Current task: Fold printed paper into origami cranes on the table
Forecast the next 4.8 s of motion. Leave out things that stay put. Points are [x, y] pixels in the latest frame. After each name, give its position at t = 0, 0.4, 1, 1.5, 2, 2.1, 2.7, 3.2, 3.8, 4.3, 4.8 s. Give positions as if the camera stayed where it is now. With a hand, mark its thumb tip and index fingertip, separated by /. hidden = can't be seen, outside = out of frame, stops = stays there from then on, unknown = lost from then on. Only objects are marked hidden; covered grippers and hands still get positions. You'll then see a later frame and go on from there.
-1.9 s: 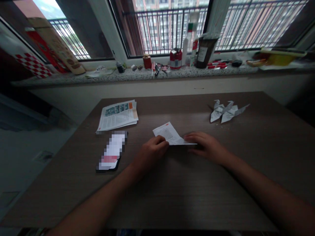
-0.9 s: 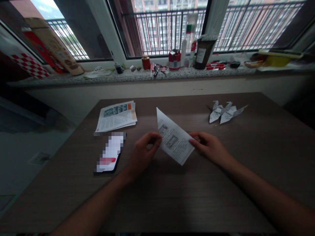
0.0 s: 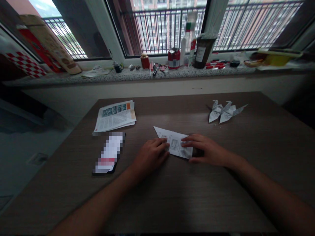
left hand: [167, 153]/[170, 146] [168, 157]/[173, 149] [174, 167]/[181, 157] [175, 167]/[182, 155] [175, 169]/[181, 158] [176, 169]/[182, 157] [174, 173]/[182, 161] [172, 171]/[180, 159] [173, 171]/[180, 163] [173, 173]/[180, 163] [175, 173]/[182, 159]
right hand: [190, 160]/[182, 147] [195, 154]/[188, 151] [187, 139]/[188, 141] [181, 137]/[182, 136] [181, 137]/[182, 136] [181, 137]/[182, 136] [180, 137]/[182, 135] [181, 135]/[182, 135] [183, 134]/[185, 137] [180, 136]/[182, 136] [180, 135]/[182, 135]

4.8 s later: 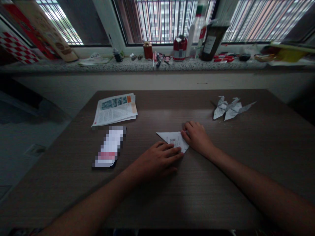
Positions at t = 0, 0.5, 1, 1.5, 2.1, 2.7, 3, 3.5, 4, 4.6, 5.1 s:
partly folded printed paper sheet: [176, 140] [176, 140] [176, 139] [175, 140] [178, 139] [179, 137] [182, 143] [180, 143] [181, 142] [182, 143] [184, 143]
left hand: [177, 170]/[185, 156] [176, 170]/[186, 156] [176, 169]/[185, 155] [176, 170]/[184, 158] [176, 169]/[184, 158] [177, 167]/[181, 152] [176, 154]/[175, 139] [178, 158]/[180, 141] [178, 156]/[181, 143] [178, 155]/[179, 145] [179, 152]/[180, 148]
right hand: [183, 131]/[184, 132] [182, 131]/[184, 131] [183, 131]/[182, 127] [182, 152]/[175, 134] [186, 142]/[183, 123] [190, 147]/[183, 136] [192, 158]/[183, 148] [193, 153]/[185, 143] [193, 149]/[186, 144] [194, 146]/[189, 145] [196, 144]/[192, 143]

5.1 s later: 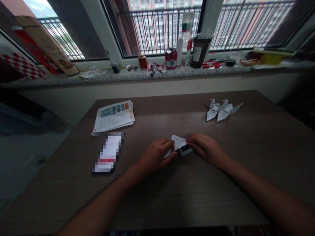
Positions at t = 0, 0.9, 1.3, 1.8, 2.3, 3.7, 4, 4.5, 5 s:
partly folded printed paper sheet: [179, 145] [176, 143] [175, 140] [176, 139] [175, 145] [175, 148] [176, 149] [177, 150] [177, 152]
left hand: [175, 154]/[176, 150] [172, 147]/[174, 147] [167, 141]/[167, 137] [169, 146]/[176, 143] [167, 146]/[171, 145] [162, 144]/[168, 140] [163, 148]/[170, 144] [165, 157]/[176, 145] [169, 158]/[177, 145]
right hand: [190, 145]/[187, 145] [187, 153]/[180, 150] [188, 152]/[183, 146] [184, 147]/[179, 146] [186, 148]/[180, 148] [188, 146]/[181, 144] [190, 146]/[184, 140] [191, 151]/[180, 147] [182, 145]/[174, 138]

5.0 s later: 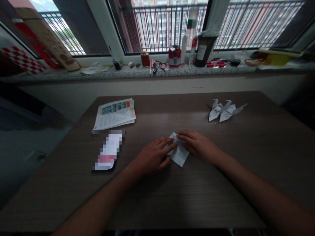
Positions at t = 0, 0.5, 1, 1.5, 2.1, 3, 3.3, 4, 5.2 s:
partly folded printed paper sheet: [178, 151] [179, 154] [176, 156] [175, 159] [182, 154] [181, 154] [180, 154] [180, 149] [175, 144]
left hand: [170, 158]/[178, 145] [174, 158]/[177, 149] [173, 150]/[175, 144] [173, 146]/[174, 143] [172, 148]/[176, 142] [177, 166]/[185, 153] [176, 162]/[177, 146] [178, 167]/[184, 151] [172, 155]/[173, 146]
right hand: [183, 145]/[175, 138] [180, 141]/[175, 136] [179, 143]/[178, 137] [180, 141]/[182, 143] [184, 134]/[185, 139] [183, 150]/[175, 137] [183, 151]/[175, 138] [183, 147]/[177, 133] [187, 148]/[180, 140]

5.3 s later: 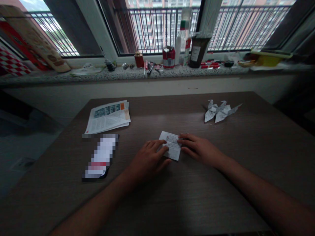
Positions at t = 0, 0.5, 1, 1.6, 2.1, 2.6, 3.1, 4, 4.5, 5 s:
partly folded printed paper sheet: [171, 146] [170, 144] [170, 142] [172, 144] [178, 147] stops
left hand: [169, 161]/[169, 151] [167, 157]/[166, 157] [166, 156]/[171, 147] [168, 158]/[171, 150] [174, 173]/[182, 163] [178, 180]/[185, 167] [179, 178]/[186, 163] [179, 178]/[186, 163] [179, 177]/[185, 163] [176, 185]/[187, 168]
right hand: [183, 150]/[175, 144] [183, 152]/[177, 142] [181, 157]/[175, 151] [182, 148]/[177, 147] [185, 142]/[185, 144] [185, 141]/[187, 142] [184, 141]/[186, 142] stops

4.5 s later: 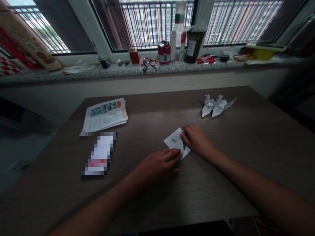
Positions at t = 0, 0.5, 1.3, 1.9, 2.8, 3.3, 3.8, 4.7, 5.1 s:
left hand: [178, 171]/[183, 158] [175, 178]/[185, 162] [176, 178]/[184, 159] [177, 176]/[184, 158] [179, 176]/[185, 160] [179, 177]/[185, 157] [178, 175]/[185, 159] stops
right hand: [182, 135]/[183, 136] [182, 134]/[183, 136] [182, 134]/[184, 135] [182, 134]/[183, 135] [182, 134]/[183, 135] [188, 160]/[178, 145] [187, 156]/[178, 141] [184, 151]/[177, 134] [185, 135]/[181, 127]

